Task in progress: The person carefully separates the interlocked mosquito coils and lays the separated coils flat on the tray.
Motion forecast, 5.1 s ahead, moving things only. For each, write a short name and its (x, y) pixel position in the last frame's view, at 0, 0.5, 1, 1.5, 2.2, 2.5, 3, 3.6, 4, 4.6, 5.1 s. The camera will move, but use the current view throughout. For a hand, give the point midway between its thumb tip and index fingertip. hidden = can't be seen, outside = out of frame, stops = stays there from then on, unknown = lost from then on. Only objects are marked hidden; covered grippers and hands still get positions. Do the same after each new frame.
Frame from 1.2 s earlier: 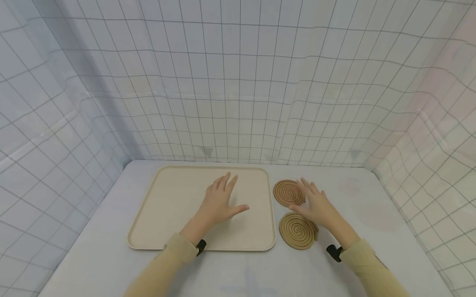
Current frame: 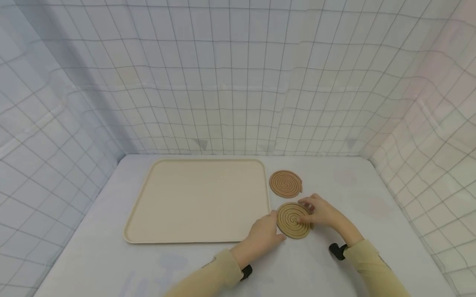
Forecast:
tan mosquito coil: (295, 220) (294, 220) (294, 221) (294, 220) (293, 218) (289, 207) (263, 186) (243, 183) (243, 190) (243, 198) (237, 192)
tan mosquito coil: (295, 220) (294, 220) (294, 221) (294, 220) (293, 218) (289, 207) (263, 186) (243, 183) (243, 190) (244, 197) (238, 192)
left hand: (273, 226) (276, 223) (279, 221) (280, 218) (278, 206) (276, 199) (254, 182) (235, 178) (235, 186) (235, 193) (227, 186)
right hand: (289, 212) (291, 211) (293, 210) (293, 206) (292, 201) (292, 192) (273, 183) (248, 198) (253, 187) (247, 190) (242, 194)

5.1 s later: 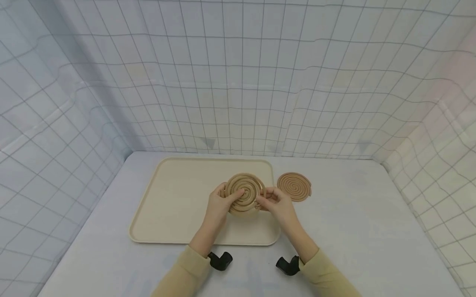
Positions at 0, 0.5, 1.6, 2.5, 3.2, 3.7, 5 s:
tan mosquito coil: (245, 194) (251, 207) (250, 207) (247, 203) (244, 210) (243, 219) (246, 218)
tan mosquito coil: (246, 194) (253, 206) (252, 206) (250, 203) (246, 209) (245, 218) (247, 215)
left hand: (235, 188) (242, 202) (242, 198) (237, 195) (227, 190) (235, 202) (232, 200)
right hand: (250, 196) (250, 197) (248, 195) (245, 198) (246, 209) (245, 215) (244, 203)

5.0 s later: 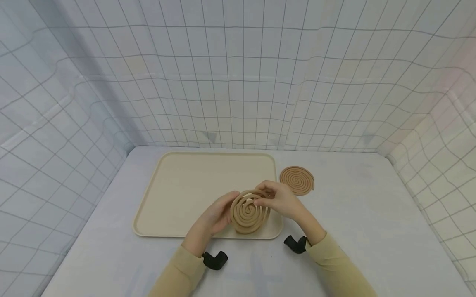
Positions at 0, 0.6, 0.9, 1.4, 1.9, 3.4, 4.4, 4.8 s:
tan mosquito coil: (248, 213) (246, 204) (248, 201) (249, 214) (245, 205) (231, 197) (217, 204) (215, 205)
tan mosquito coil: (249, 210) (247, 201) (249, 198) (250, 212) (247, 203) (249, 195) (258, 205) (259, 210)
left hand: (234, 195) (227, 191) (227, 193) (233, 197) (225, 194) (213, 195) (205, 201) (202, 200)
right hand: (246, 198) (247, 192) (250, 188) (243, 199) (247, 193) (251, 191) (255, 201) (256, 200)

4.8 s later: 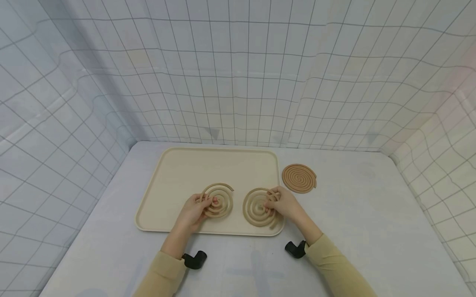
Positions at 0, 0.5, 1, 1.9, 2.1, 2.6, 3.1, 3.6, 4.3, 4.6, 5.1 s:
left hand: (204, 197) (202, 198) (199, 198) (195, 198) (195, 199) (203, 209) (204, 206) (204, 206) (200, 197) (213, 181) (271, 187)
right hand: (258, 198) (258, 201) (256, 201) (254, 208) (254, 208) (253, 208) (253, 208) (253, 206) (258, 197) (279, 177) (296, 167)

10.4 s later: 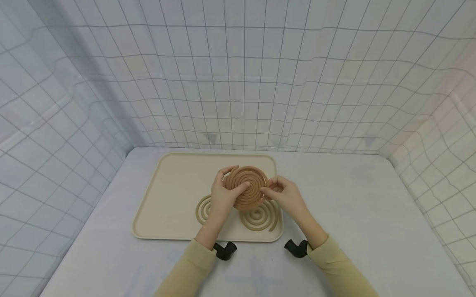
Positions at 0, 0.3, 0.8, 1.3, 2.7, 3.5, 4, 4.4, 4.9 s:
reddish-brown double mosquito coil: (247, 187) (245, 182) (250, 192) (252, 199) (245, 201) (251, 207) (251, 209) (253, 220) (253, 204)
left hand: (236, 174) (234, 174) (241, 181) (245, 187) (238, 191) (235, 188) (234, 188) (241, 201) (234, 190)
right hand: (256, 189) (251, 194) (254, 191) (252, 192) (251, 196) (249, 195) (248, 196) (243, 204) (251, 193)

